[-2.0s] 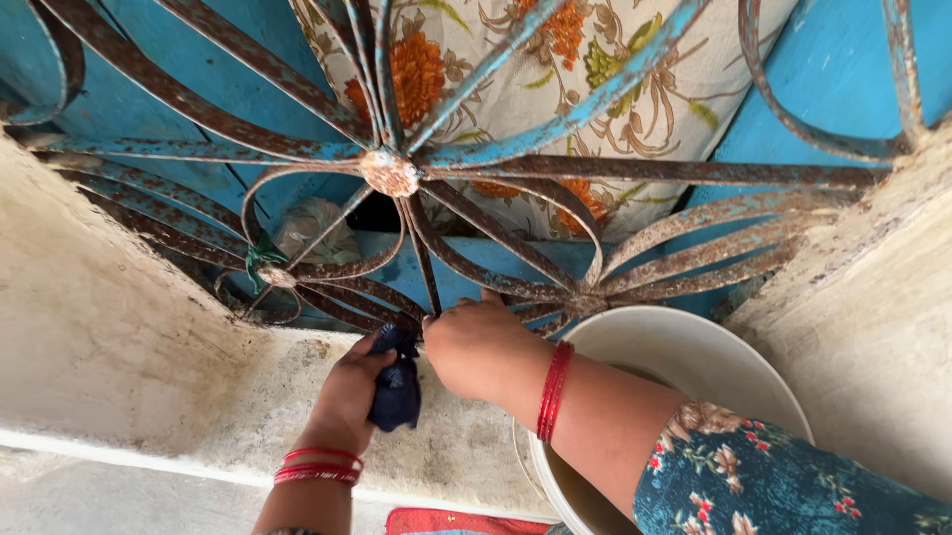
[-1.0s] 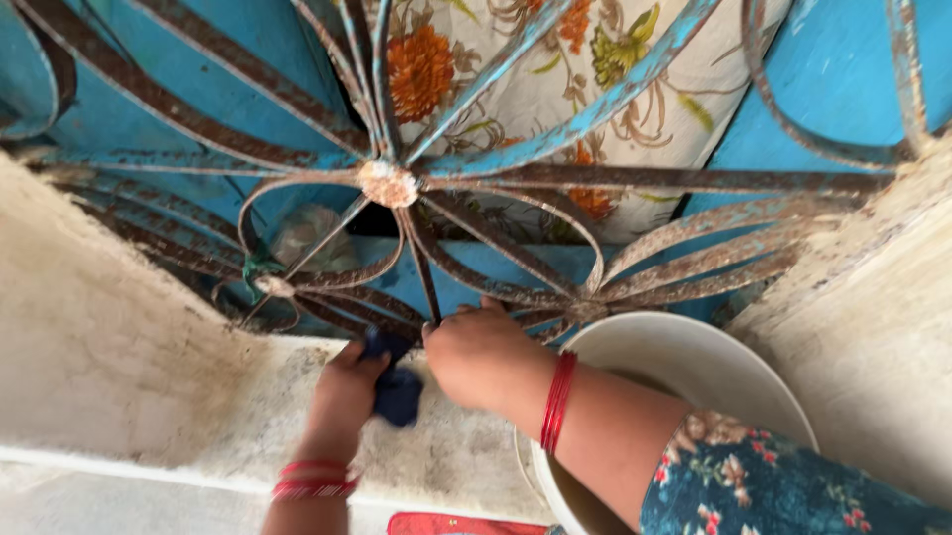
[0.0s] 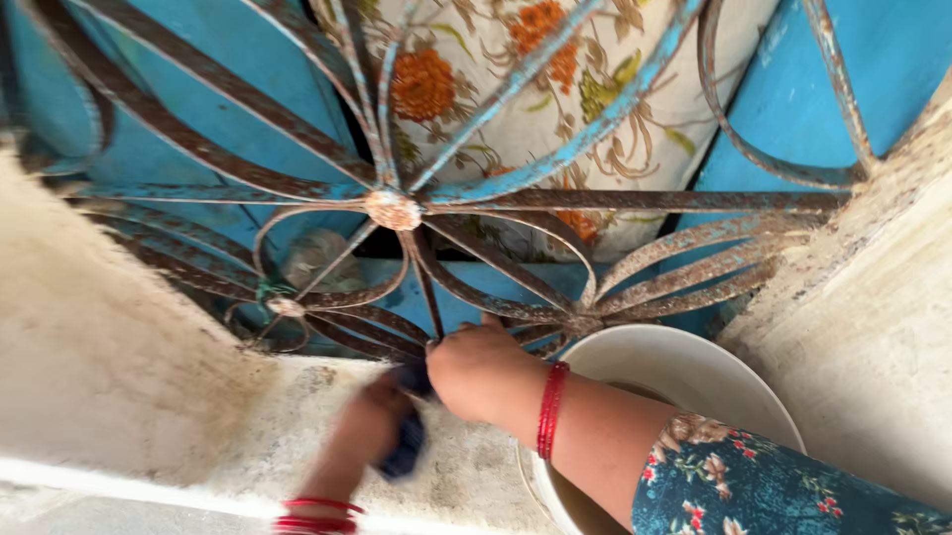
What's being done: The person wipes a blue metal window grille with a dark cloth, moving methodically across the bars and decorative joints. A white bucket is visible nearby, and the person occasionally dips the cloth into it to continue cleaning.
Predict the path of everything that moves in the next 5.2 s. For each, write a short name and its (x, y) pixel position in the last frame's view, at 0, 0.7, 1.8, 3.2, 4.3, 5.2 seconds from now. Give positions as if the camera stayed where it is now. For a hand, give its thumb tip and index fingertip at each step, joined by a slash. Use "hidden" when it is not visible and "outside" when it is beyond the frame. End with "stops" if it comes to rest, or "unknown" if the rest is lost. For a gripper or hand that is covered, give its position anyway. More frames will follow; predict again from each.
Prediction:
dark navy cloth: (405, 424) (364, 342) (389, 384) (329, 393) (375, 343) (411, 352)
left hand: (421, 390)/(423, 371) (384, 364)/(380, 358) (370, 360)/(357, 333) (300, 376)/(285, 350) (359, 355)/(365, 314) (420, 377)/(428, 350)
right hand: (456, 374)/(445, 360) (459, 378)/(447, 361) (455, 380)/(450, 372) (466, 387)/(460, 385) (453, 353)/(446, 347) (451, 360)/(447, 347)

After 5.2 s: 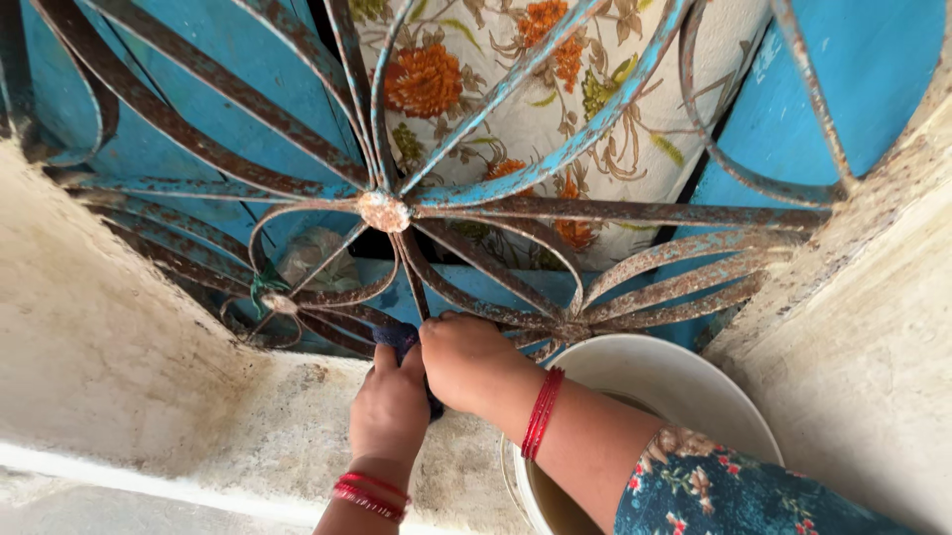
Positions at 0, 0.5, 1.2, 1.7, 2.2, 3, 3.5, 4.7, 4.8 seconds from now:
dark navy cloth: (402, 348) (378, 348) (415, 356) (388, 347) (364, 334) (406, 352) (373, 347) (424, 385) (418, 391)
left hand: (410, 374)/(419, 347) (352, 343)/(338, 330) (419, 338)/(404, 327) (369, 316)/(365, 305) (334, 313)/(333, 299) (400, 324)/(393, 318) (349, 319)/(335, 303) (424, 352)/(403, 334) (428, 366)/(410, 344)
right hand: (440, 358)/(438, 345) (445, 359)/(439, 349) (442, 351)/(443, 344) (444, 336)/(442, 317) (440, 332)/(438, 315) (445, 333)/(442, 315) stops

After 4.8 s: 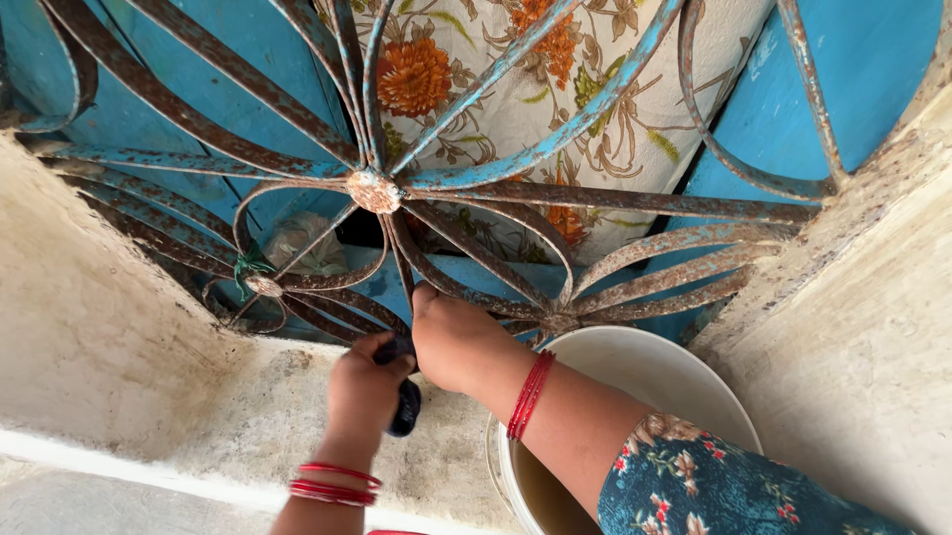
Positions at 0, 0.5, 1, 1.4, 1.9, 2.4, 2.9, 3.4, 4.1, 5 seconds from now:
dark navy cloth: (400, 386) (399, 389) (399, 393) (308, 310) (385, 357) (398, 350) (385, 343) (348, 326) (385, 348) (313, 316)
left hand: (411, 361)/(393, 338) (408, 365)/(397, 339) (410, 370)/(397, 340) (325, 318)/(293, 293) (383, 352)/(367, 323) (395, 359)/(386, 332) (385, 355)/(374, 334) (355, 339)/(334, 323) (385, 351)/(375, 334) (326, 317)/(299, 308)

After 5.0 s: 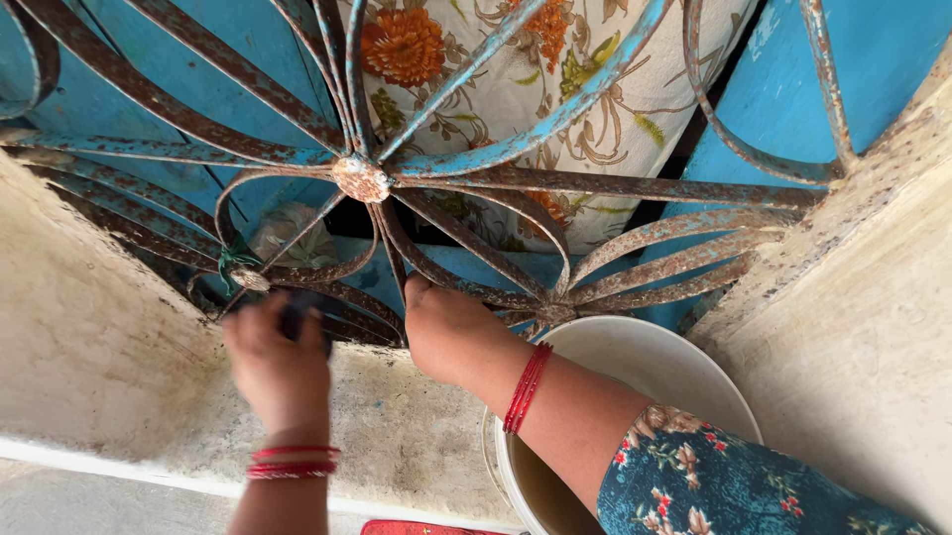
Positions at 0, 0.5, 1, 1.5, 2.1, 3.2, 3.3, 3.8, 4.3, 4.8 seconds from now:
dark navy cloth: (300, 314) (377, 339) (349, 338) (370, 383) (396, 363) (379, 373) (365, 334) (161, 116) hidden outside
left hand: (313, 315)/(285, 305) (373, 346)/(358, 330) (336, 320)/(323, 315) (361, 358)/(363, 340) (385, 313)/(375, 282) (372, 318)/(370, 284) (341, 276)/(344, 247) outside unknown
right hand: (430, 321)/(426, 303) (428, 321)/(423, 302) (430, 319)/(426, 301) (429, 324)/(422, 304) (409, 283)/(380, 242) (456, 370)/(455, 351) (425, 357)/(431, 328) outside unknown

